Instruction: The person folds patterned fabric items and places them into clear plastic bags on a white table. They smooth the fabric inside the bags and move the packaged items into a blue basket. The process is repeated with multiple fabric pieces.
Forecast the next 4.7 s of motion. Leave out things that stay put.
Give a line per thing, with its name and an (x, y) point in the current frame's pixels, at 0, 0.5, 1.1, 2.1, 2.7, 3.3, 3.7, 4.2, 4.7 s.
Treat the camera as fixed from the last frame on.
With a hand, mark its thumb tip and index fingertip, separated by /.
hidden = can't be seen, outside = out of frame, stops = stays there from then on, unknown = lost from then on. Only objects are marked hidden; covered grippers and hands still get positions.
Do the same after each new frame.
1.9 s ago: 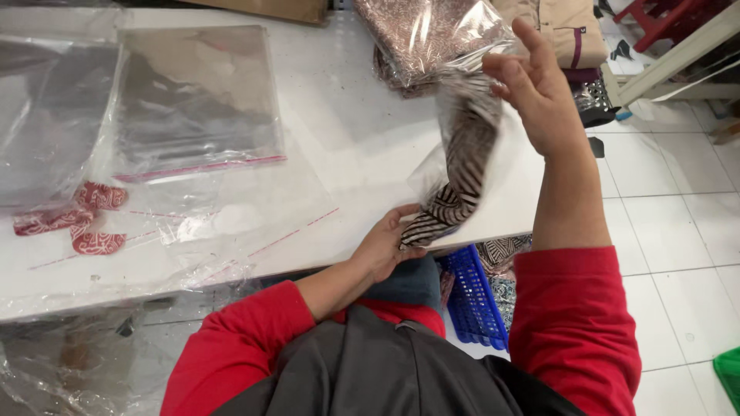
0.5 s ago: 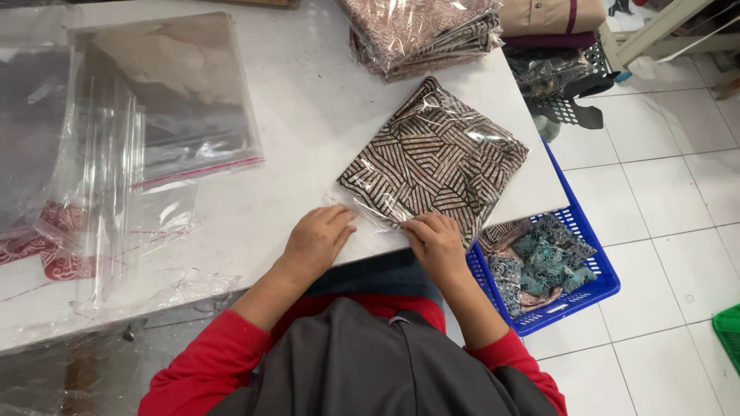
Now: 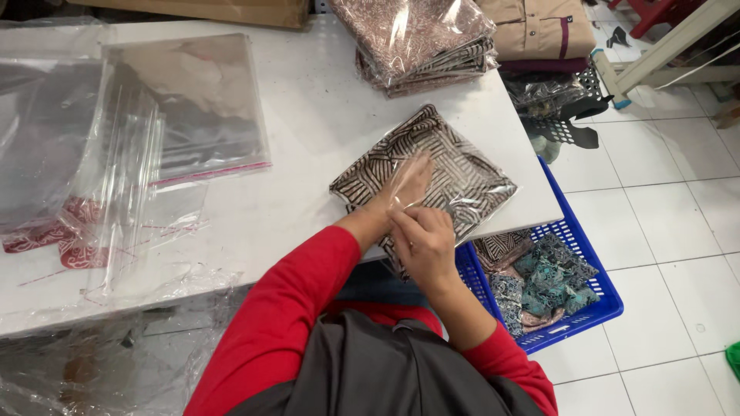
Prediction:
striped fabric in clear plastic bag: (423, 180) (411, 191) (434, 224) (438, 200) (462, 207) (452, 215) (448, 206) (450, 182) (474, 173)
left hand: (426, 182)/(431, 158) (432, 170)/(419, 147) (444, 200)/(434, 192) (484, 208)/(495, 190) (488, 243)/(506, 217) (501, 262)/(525, 241) (498, 249)/(510, 225) (462, 244)/(474, 213) (465, 244)/(483, 212)
right hand: (395, 225)/(394, 213) (391, 236)/(388, 223) (399, 264)/(402, 244) (427, 237)/(437, 221) (415, 240)/(418, 232) (514, 186)/(517, 191) (502, 152)/(505, 152) (505, 130)/(519, 118) (428, 240)/(435, 199)

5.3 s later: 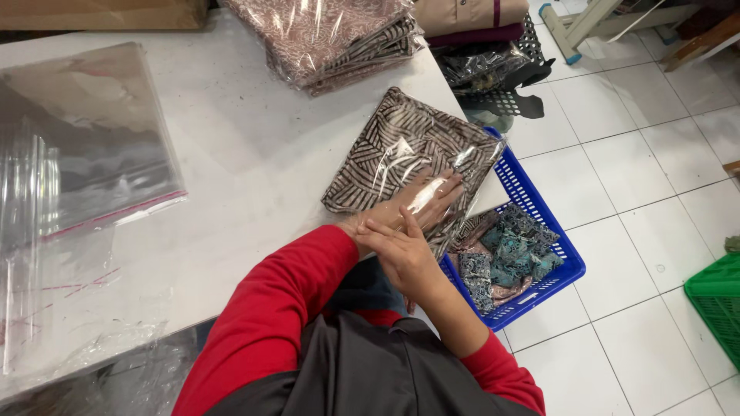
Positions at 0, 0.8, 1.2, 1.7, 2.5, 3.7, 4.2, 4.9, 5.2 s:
striped fabric in clear plastic bag: (413, 171) (406, 192) (404, 202) (418, 188) hidden (382, 163) stops
left hand: (437, 216)/(456, 190) (466, 191)/(465, 167) (464, 204)/(466, 174) (389, 282)/(388, 236) (351, 246)/(348, 200) (332, 258)/(329, 246) (323, 234)/(328, 231) (325, 243)/(339, 235) (338, 246)/(340, 242)
right hand: (381, 247)/(363, 236) (429, 222)/(442, 198) (475, 183)/(510, 157) (481, 156)/(511, 133) unknown

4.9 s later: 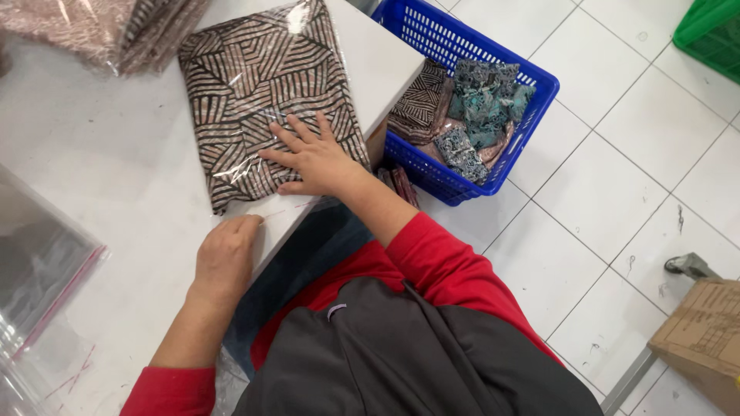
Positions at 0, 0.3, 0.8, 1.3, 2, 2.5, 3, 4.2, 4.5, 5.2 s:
striped fabric in clear plastic bag: (272, 106) (262, 109) (252, 116) (251, 120) (262, 119) (279, 122) (301, 138) outside stops
folded black and beige striped fabric: (419, 99) (419, 99) (419, 99) (419, 99) (419, 99) (419, 99) (419, 99) (419, 99) (419, 99) (434, 85)
left hand: (249, 236)/(258, 220) (267, 229)/(266, 224) (263, 221)/(268, 209) (263, 221)/(265, 211) (250, 275)/(237, 235) (222, 253)/(218, 247) (223, 235)/(210, 225) (283, 72)/(249, 25) (416, 140)/(425, 98) (379, 171)/(403, 143)
right hand: (283, 193)/(262, 153) (280, 194)/(261, 153) (278, 194)/(262, 152) (276, 196)/(263, 154) (331, 236)/(293, 188) (366, 195)/(364, 191) (369, 182)/(380, 169) (480, 127)/(475, 127) (466, 111)/(464, 112) (435, 115)/(430, 114)

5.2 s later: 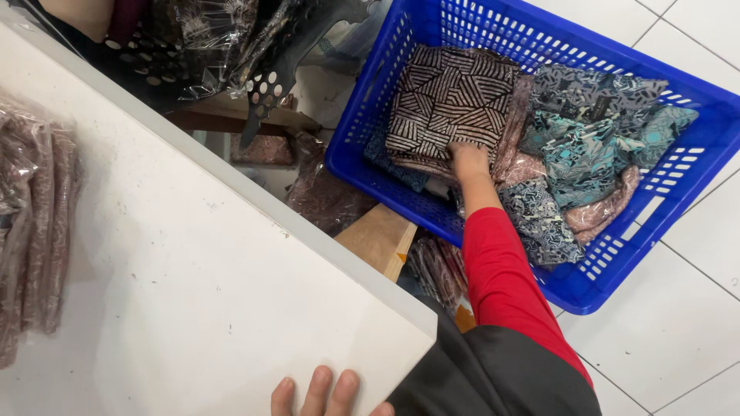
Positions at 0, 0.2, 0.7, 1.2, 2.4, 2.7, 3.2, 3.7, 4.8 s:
folded black and beige striped fabric: (453, 106) (452, 100) (445, 114) (431, 407) outside outside outside outside outside
left hand: (344, 374)/(364, 363) (336, 379)/(348, 354) outside/(363, 391) outside outside outside outside outside outside
right hand: (456, 151)/(450, 147) (460, 145)/(455, 144) (464, 126)/(461, 124) (474, 403)/(466, 382) outside outside (97, 343)/(76, 318) (18, 411)/(8, 405) outside

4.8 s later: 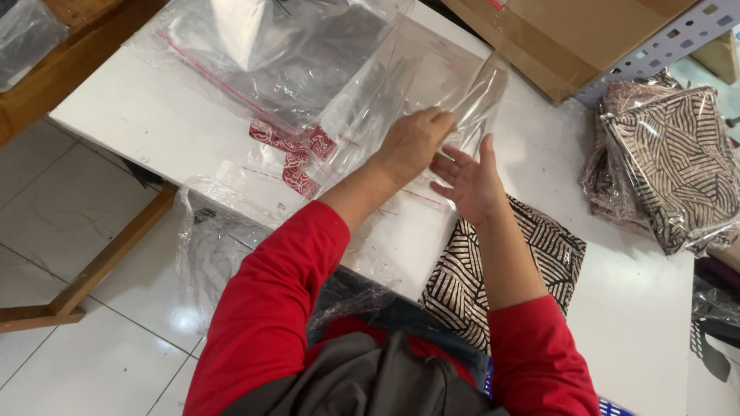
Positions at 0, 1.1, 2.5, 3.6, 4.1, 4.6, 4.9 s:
folded black and beige striped fabric: (509, 268) (509, 268) (494, 282) (498, 291) (485, 291) (454, 266) (400, 241)
clear plastic bag: (445, 110) (455, 118) (473, 225) (473, 225) (473, 225) (473, 225) (476, 194)
left hand: (444, 128)/(443, 127) (443, 151)/(442, 138) (447, 230)/(427, 227) (490, 250)/(495, 240) (505, 248)/(482, 247) (464, 244)/(454, 226) (410, 214)/(395, 200)
right hand: (488, 145)/(448, 149) (477, 142)/(503, 137) (566, 286)/(575, 309) (550, 283)/(564, 275) (480, 286)/(485, 272) (499, 183)/(487, 170) (474, 178)/(476, 173)

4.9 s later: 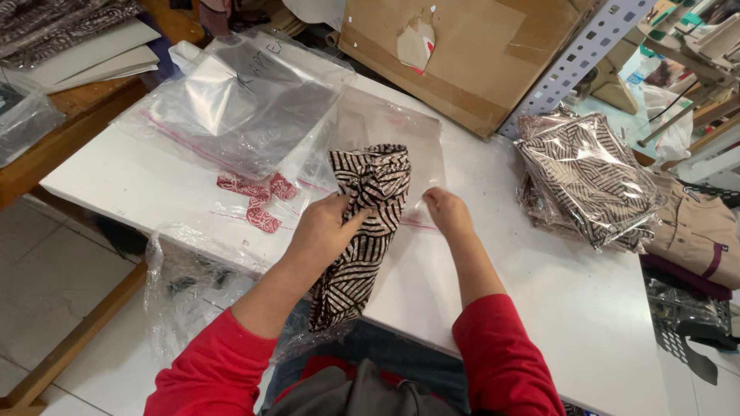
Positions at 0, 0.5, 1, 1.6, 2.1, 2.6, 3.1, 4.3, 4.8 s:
folded black and beige striped fabric: (364, 231) (392, 262) (421, 298) (448, 312) (436, 285) (422, 268) (407, 260) (414, 267) (425, 272)
clear plastic bag: (410, 179) (448, 201) (514, 245) (555, 265) (519, 247) (538, 260) (544, 262) (531, 231) (535, 237)
left hand: (369, 212)/(358, 205) (403, 261)/(412, 251) (456, 294)/(458, 294) (448, 297)/(468, 294) (454, 259)/(466, 254) (453, 227)/(456, 228) (453, 237)/(454, 235) (467, 276)/(478, 250) (495, 309)/(513, 285)
right hand: (428, 198)/(430, 194) (468, 211)/(469, 204) (495, 233)/(496, 229) (521, 231)/(532, 218) (505, 235)/(503, 223) (480, 242)/(479, 224) (477, 252)/(478, 237) (471, 282)/(471, 269) (482, 296)/(482, 284)

